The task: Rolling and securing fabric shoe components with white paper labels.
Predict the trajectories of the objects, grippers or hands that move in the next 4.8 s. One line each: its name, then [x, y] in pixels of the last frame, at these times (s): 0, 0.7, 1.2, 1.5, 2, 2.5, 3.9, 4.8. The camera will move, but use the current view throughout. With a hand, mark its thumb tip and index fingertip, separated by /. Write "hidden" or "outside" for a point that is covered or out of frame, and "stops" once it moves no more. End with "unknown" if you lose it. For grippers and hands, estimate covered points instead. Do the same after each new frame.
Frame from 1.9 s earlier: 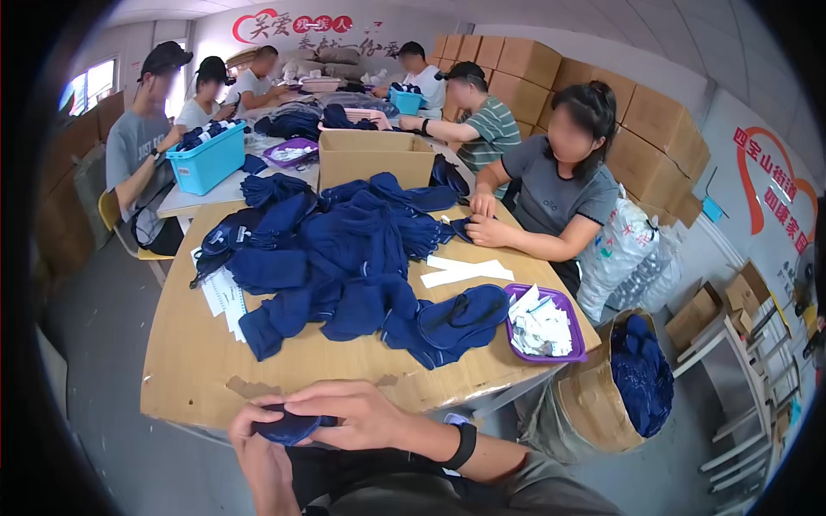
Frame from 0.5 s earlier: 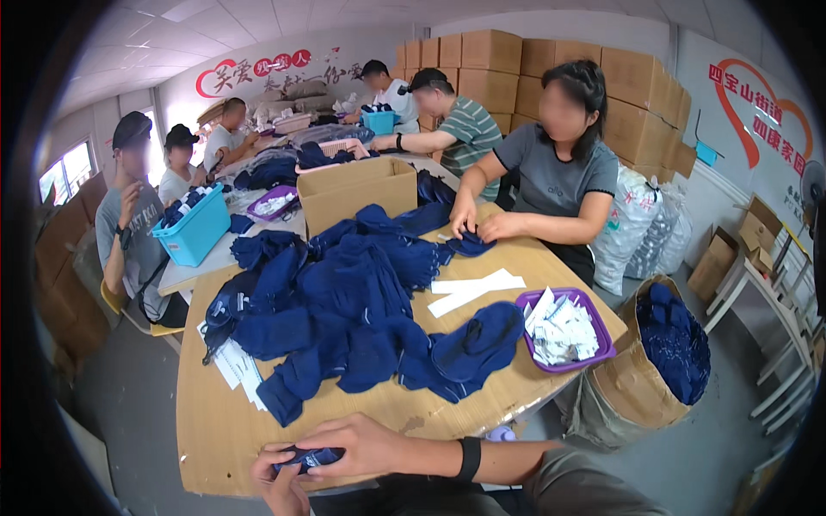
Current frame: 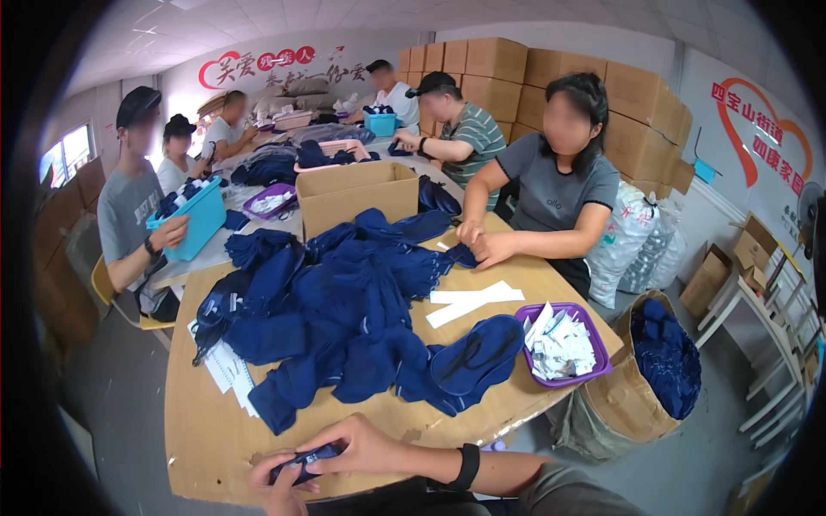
rolled navy fabric bundle: [305, 463] [309, 480] [316, 491] [320, 494] [316, 484] [319, 478] [319, 464] [283, 473]
left hand: [290, 462]/[287, 453] [302, 481]/[294, 469] [301, 488]/[296, 480] [302, 492]/[299, 485] [315, 492]/[302, 474] [313, 484]/[299, 469] [336, 475]/[315, 450] [273, 488]/[264, 455]
right hand: [315, 469]/[302, 451] [313, 475]/[302, 466] [329, 496]/[309, 476] [330, 502]/[311, 477] [330, 488]/[312, 466] [331, 484]/[315, 461] [327, 460]/[321, 446] [422, 411]/[409, 421]

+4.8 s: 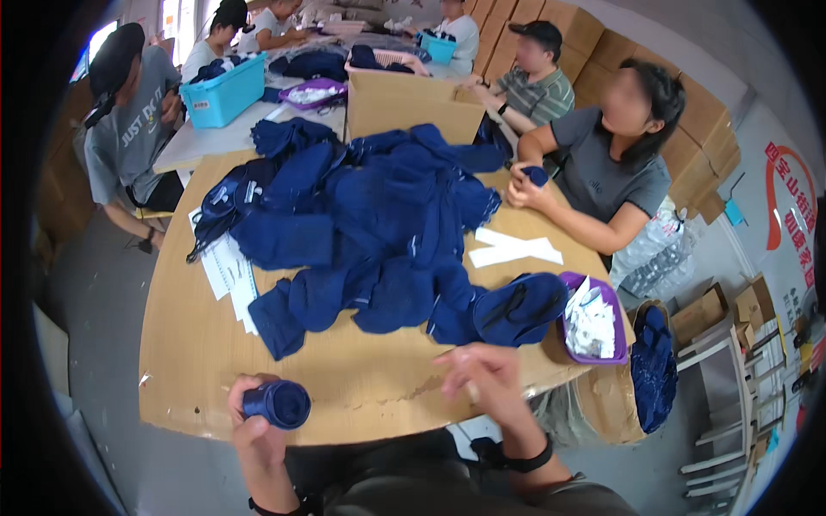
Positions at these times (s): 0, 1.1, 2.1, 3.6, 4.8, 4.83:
rolled navy fabric bundle: [277, 404] [269, 421] [246, 399] [360, 492] [334, 475] [323, 467]
white paper label with blue trim: hidden hidden [233, 281] [338, 430] [302, 417] [262, 413]
left hand: [265, 423]/[257, 378] [280, 447]/[249, 410] [261, 414]/[234, 389] [362, 505]/[357, 467] [330, 480]/[318, 446] [323, 478]/[311, 442]
right hand: [462, 354]/[442, 363] [418, 275]/[420, 270] [263, 268]/[254, 244] [322, 413]/[292, 359] [351, 381]/[327, 349] [352, 379]/[327, 348]

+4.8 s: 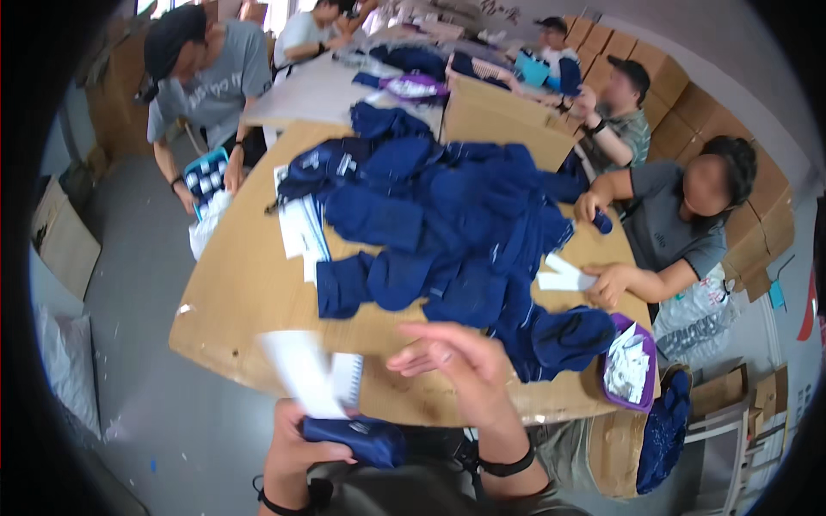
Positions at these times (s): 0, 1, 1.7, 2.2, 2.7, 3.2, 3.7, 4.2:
rolled navy fabric bundle: [355, 440] [334, 381] [346, 370] [348, 379] [355, 389] [358, 383] [353, 385] [350, 387]
white paper label with blue trim: [310, 374] [299, 347] [331, 320] [340, 285] [348, 323] [349, 305] [326, 325] [306, 320]
left hand: [352, 450]/[349, 414] [300, 390]/[320, 330] [349, 399]/[309, 338] [345, 397]/[329, 359] [359, 411]/[335, 374] [366, 402]/[343, 366] [358, 406]/[338, 371] [355, 400]/[334, 374]
right hand: [423, 360]/[405, 327] [381, 379]/[377, 361] [365, 382]/[366, 345] [369, 399]/[368, 349] [370, 413]/[364, 361] [373, 405]/[367, 358] [369, 403]/[363, 362] [369, 407]/[360, 369]

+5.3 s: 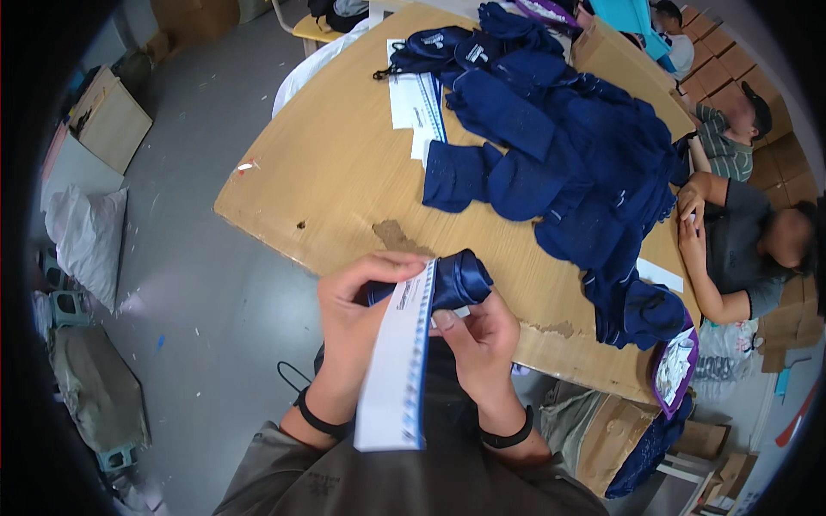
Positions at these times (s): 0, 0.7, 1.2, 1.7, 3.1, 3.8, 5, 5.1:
rolled navy fabric bundle: [432, 284] [449, 292] [474, 311] [488, 313] [487, 307] [489, 295] [471, 306] [475, 308]
white paper label with blue trim: [399, 348] [431, 349] [415, 230] [519, 227] [538, 285] [535, 254] [473, 286] [477, 294]
left hand: [420, 289]/[416, 272] [437, 296]/[435, 271] [467, 297]/[473, 282] [498, 302]/[500, 288] [497, 318]/[490, 284] [497, 297]/[491, 277] [471, 300]/[463, 290] [468, 302]/[462, 291]
right hand: [436, 313]/[445, 280] [452, 321]/[453, 336] [478, 344]/[471, 330] [515, 330]/[530, 292] [508, 304]/[508, 288] [512, 287]/[515, 268] [486, 297]/[493, 289] [492, 302]/[498, 293]

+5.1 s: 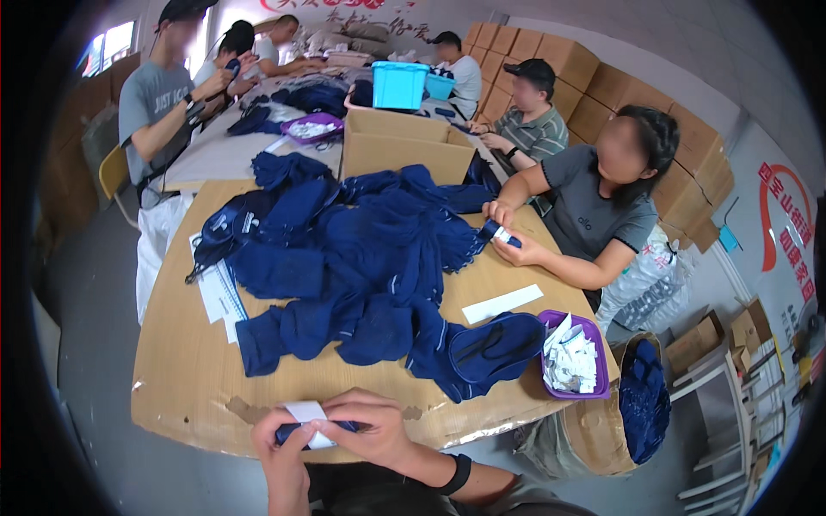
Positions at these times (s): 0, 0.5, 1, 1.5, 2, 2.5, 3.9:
rolled navy fabric bundle: [316, 432] [311, 442] [307, 442] [329, 433] [343, 425] [335, 424] [330, 431]
white paper label with blue trim: [311, 422] [309, 454] [311, 446] [335, 435] [354, 417] [345, 420] [338, 430]
left hand: [312, 430]/[302, 424] [305, 434]/[302, 431] [307, 447]/[298, 428] [326, 433]/[320, 417] [344, 434]/[329, 417] [340, 436]/[319, 416] [340, 439]/[332, 414]
right hand: [323, 423]/[324, 415] [323, 445]/[315, 426] [323, 438]/[310, 423] [339, 436]/[338, 415] [357, 411]/[355, 400] [349, 413]/[345, 401] [343, 426]/[336, 414]

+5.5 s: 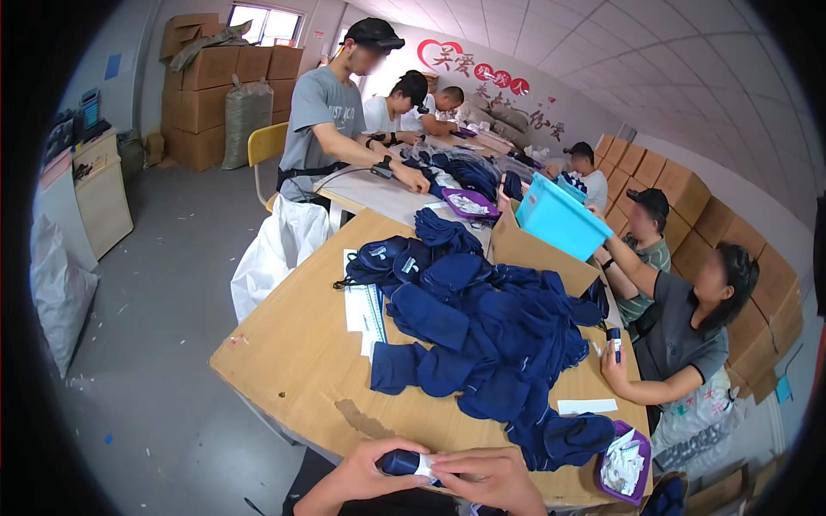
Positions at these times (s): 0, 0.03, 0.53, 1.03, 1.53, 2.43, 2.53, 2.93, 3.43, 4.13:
left hand: [424, 480]/[425, 453] [424, 480]/[425, 453] [422, 483]/[425, 459] [426, 481]/[420, 429] [426, 485]/[424, 436] [427, 487]/[428, 461] [426, 487]/[428, 462] [427, 488]/[430, 462] [423, 485]/[422, 458] [412, 478]/[407, 452]
right hand: [444, 475]/[443, 468] [444, 476]/[443, 467] [446, 460]/[437, 449] [436, 462]/[430, 448] [430, 459]/[431, 451] [434, 471]/[436, 461] [433, 472]/[437, 461] [439, 474]/[444, 465] [455, 444]/[458, 444] [456, 444]/[467, 447]

